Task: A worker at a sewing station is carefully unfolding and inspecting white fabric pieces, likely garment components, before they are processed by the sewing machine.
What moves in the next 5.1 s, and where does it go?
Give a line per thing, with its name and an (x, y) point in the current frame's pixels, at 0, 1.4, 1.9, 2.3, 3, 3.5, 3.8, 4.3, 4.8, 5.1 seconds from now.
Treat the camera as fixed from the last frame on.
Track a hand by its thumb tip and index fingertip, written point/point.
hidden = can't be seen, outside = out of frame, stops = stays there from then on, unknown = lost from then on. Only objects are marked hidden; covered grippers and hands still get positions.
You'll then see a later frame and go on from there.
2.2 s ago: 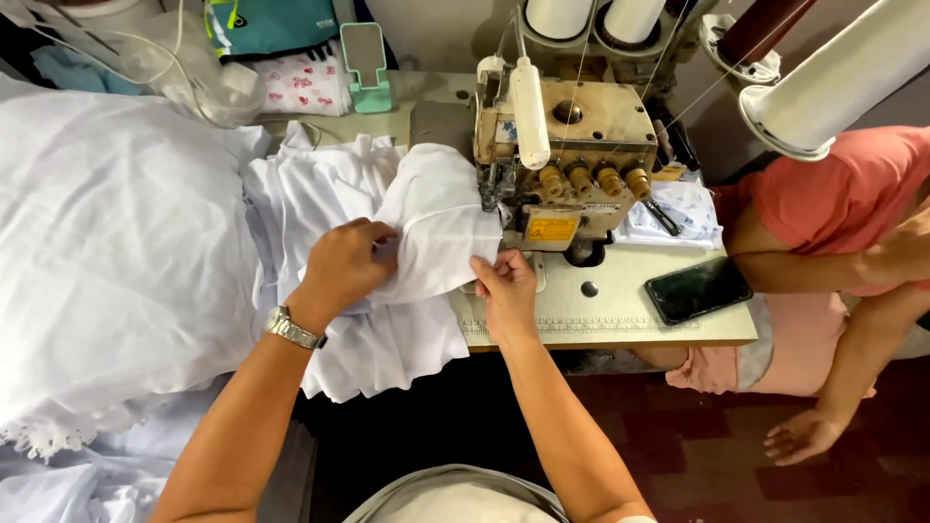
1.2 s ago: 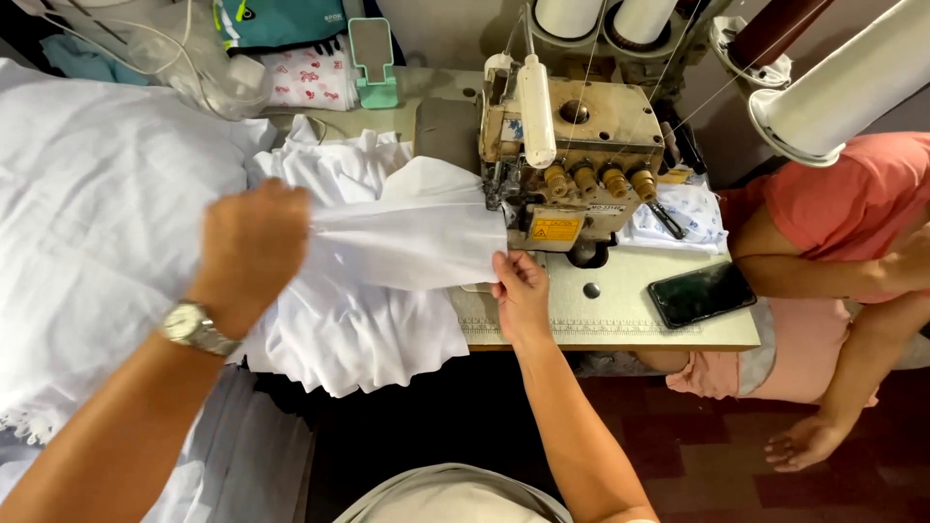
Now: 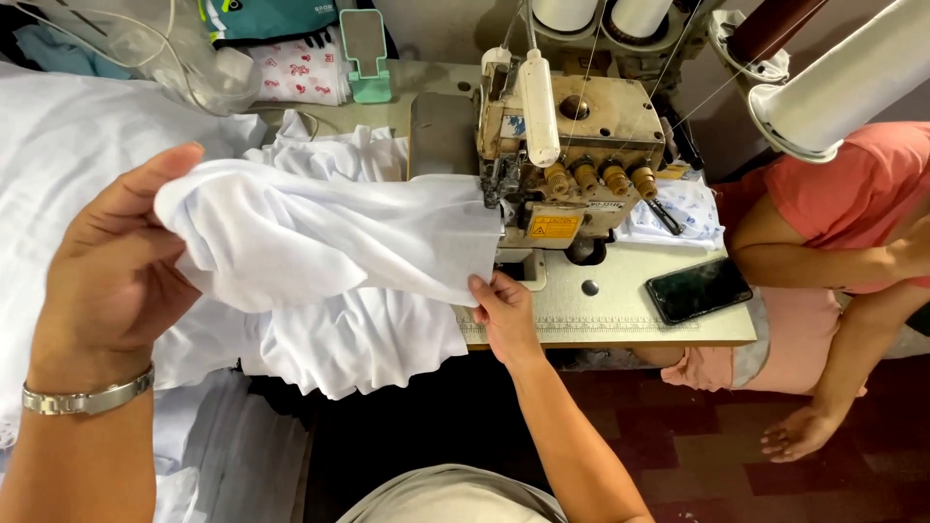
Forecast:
white fabric piece: (327, 235) (347, 252) (364, 230) (373, 232) (380, 243) (390, 239) (393, 241) (400, 236) stops
left hand: (188, 237)/(190, 155) (237, 204)/(217, 220) (285, 226)/(277, 167) (268, 211)/(271, 180) (292, 228)/(290, 200) (303, 235)/(309, 204) (312, 237)/(321, 212) (323, 233)/(330, 231) (334, 243)/(327, 190) (351, 274)/(341, 219)
right hand: (473, 280)/(472, 294) (483, 268)/(483, 276) (472, 283)/(471, 280) (469, 289)/(474, 297) (474, 284)/(475, 294) (476, 276)/(474, 281) (477, 272)/(476, 271) (481, 269)/(481, 274) stops

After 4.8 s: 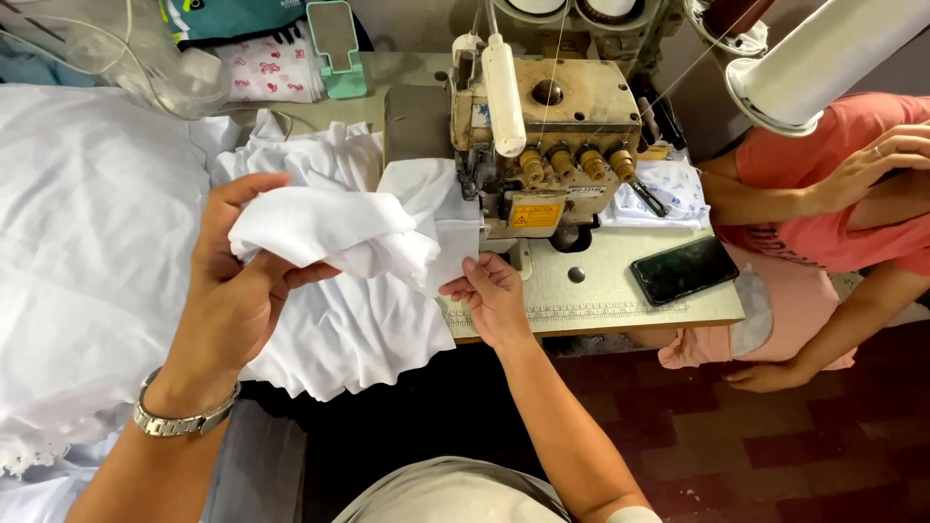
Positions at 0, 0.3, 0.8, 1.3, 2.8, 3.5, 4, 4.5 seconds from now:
white fabric piece: (371, 232) (377, 235) (380, 251) (386, 256) (385, 247) (392, 245) stops
left hand: (297, 245)/(286, 191) (318, 276)/(302, 220) (295, 269)/(302, 240) (319, 279)/(323, 262) (300, 265)/(322, 247) (316, 278)/(338, 246) (310, 286)/(329, 249) (314, 295)/(328, 259)
right hand: (467, 263)/(468, 267) (469, 264)/(467, 268) (467, 263)/(467, 265) (463, 266)/(463, 267) (466, 264)/(464, 263) (474, 253)/(472, 254) (478, 243)/(475, 244) (465, 259)/(471, 252)

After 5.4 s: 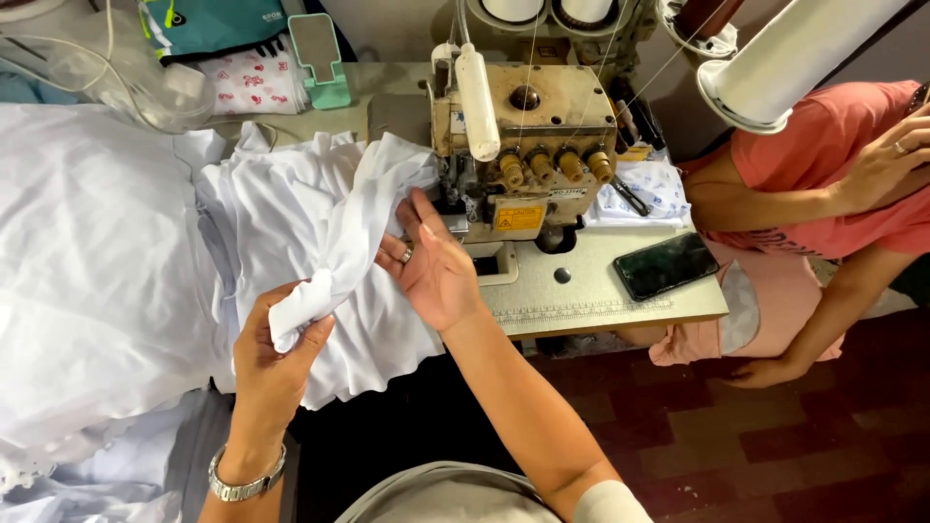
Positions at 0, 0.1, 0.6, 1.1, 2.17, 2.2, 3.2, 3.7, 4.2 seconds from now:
white fabric piece: (357, 232) (356, 233) (365, 301) (451, 362) (486, 338) (485, 339) (365, 450) outside (101, 367)
left hand: (327, 319)/(312, 291) (324, 320)/(307, 297) (328, 402)/(340, 380) (452, 434)/(442, 430) (458, 315)/(452, 305) (457, 316)/(452, 305) (158, 505)/(145, 521) outside (160, 192)/(110, 139)
right hand: (421, 228)/(410, 189) (422, 224)/(409, 186) (401, 275)/(406, 225) (466, 249)/(466, 247) (519, 285)/(526, 265) (520, 284)/(526, 267) (591, 377)/(587, 370) (513, 377)/(509, 379) (245, 248)/(229, 186)

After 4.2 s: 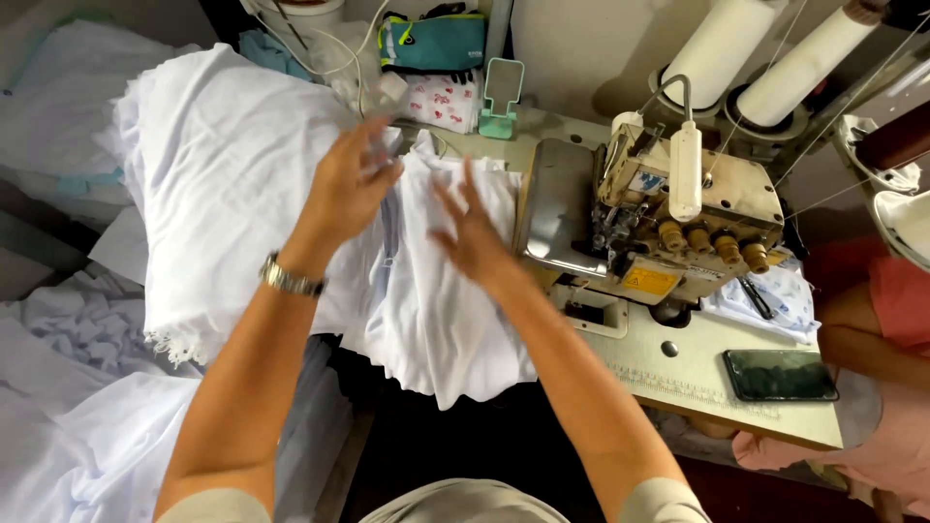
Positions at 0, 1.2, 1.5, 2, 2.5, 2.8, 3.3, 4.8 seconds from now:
white fabric piece: (247, 196) (256, 192) (259, 192) (279, 199) (385, 211) (401, 212) (558, 305) (458, 275)
left hand: (401, 167)/(384, 118) (355, 347)/(360, 352) (356, 340)/(371, 347) (296, 285)/(296, 281) (527, 295)/(501, 300) (514, 281)/(490, 284) (495, 292)/(490, 268) (586, 279)/(588, 254)
right hand: (426, 229)/(435, 177) (352, 258)/(363, 254) (352, 274)/(362, 262) (435, 266)/(432, 254) (515, 307)/(518, 285) (581, 293)/(555, 291) (732, 331)/(736, 339) (602, 286)/(636, 255)

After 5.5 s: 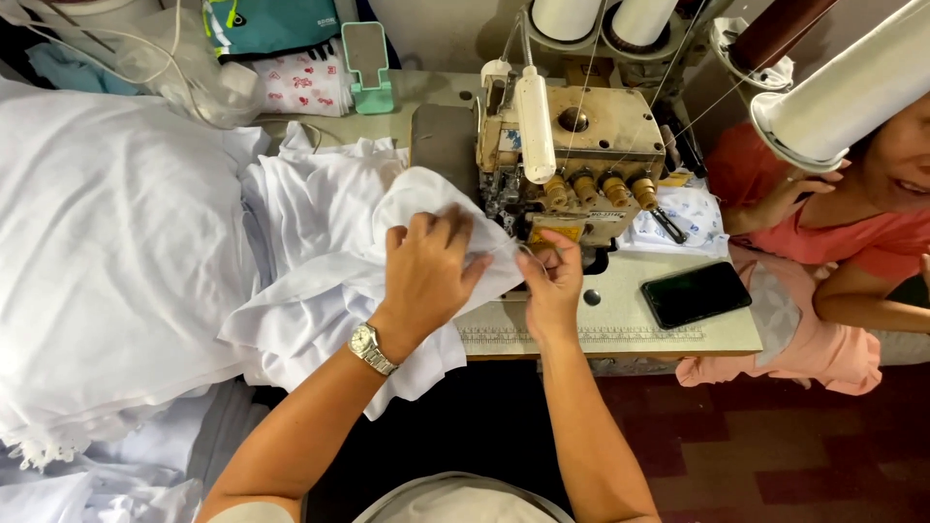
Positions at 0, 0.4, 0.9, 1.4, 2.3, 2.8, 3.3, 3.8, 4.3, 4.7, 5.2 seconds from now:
white fabric piece: (363, 276) (376, 275) (399, 287) (405, 272) (396, 254) (351, 265) (343, 270) (350, 270) (376, 265) (400, 260) (408, 262)
left hand: (492, 262)/(475, 223) (499, 243)/(467, 194) (497, 232)/(474, 181) (403, 224)/(404, 220) (298, 270)/(300, 266) (214, 284)/(211, 254) (189, 283)/(200, 246) (214, 304)/(246, 238) (274, 290)/(272, 268) (318, 296)/(299, 282) (345, 273)/(328, 268)
right hand: (517, 255)/(545, 229) (508, 251)/(533, 226) (504, 258)/(530, 233) (497, 267)/(516, 260) (496, 265)/(503, 277) (479, 281)/(485, 284) (476, 288)/(482, 304) (473, 291)/(475, 304) (478, 285)/(481, 294) (483, 275)/(486, 285) (482, 270)/(482, 272)

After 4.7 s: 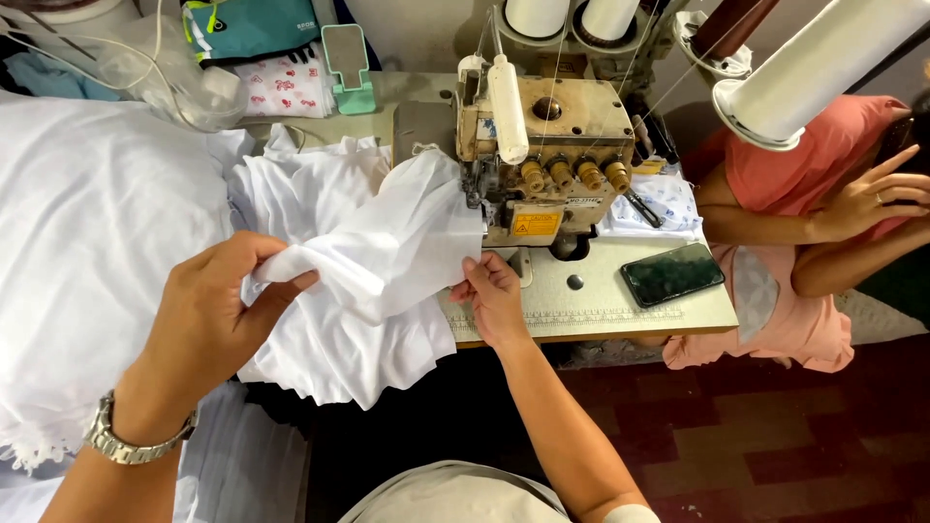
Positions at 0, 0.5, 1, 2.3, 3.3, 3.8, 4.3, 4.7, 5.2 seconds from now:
left hand: (305, 278)/(287, 265) (331, 255)/(314, 250) (306, 225)/(287, 185) (320, 263)/(300, 273) (295, 227)/(307, 244) (246, 200)/(275, 211) (262, 209)/(281, 214) (271, 213)/(283, 216) (316, 258)/(296, 208)
right hand: (467, 262)/(470, 272) (466, 258)/(466, 260) (467, 261)/(465, 262) (473, 256)/(475, 262) (475, 257)/(473, 264) (479, 263)/(503, 232) (481, 262)/(483, 254) (480, 270)/(484, 250) (472, 274)/(472, 280)

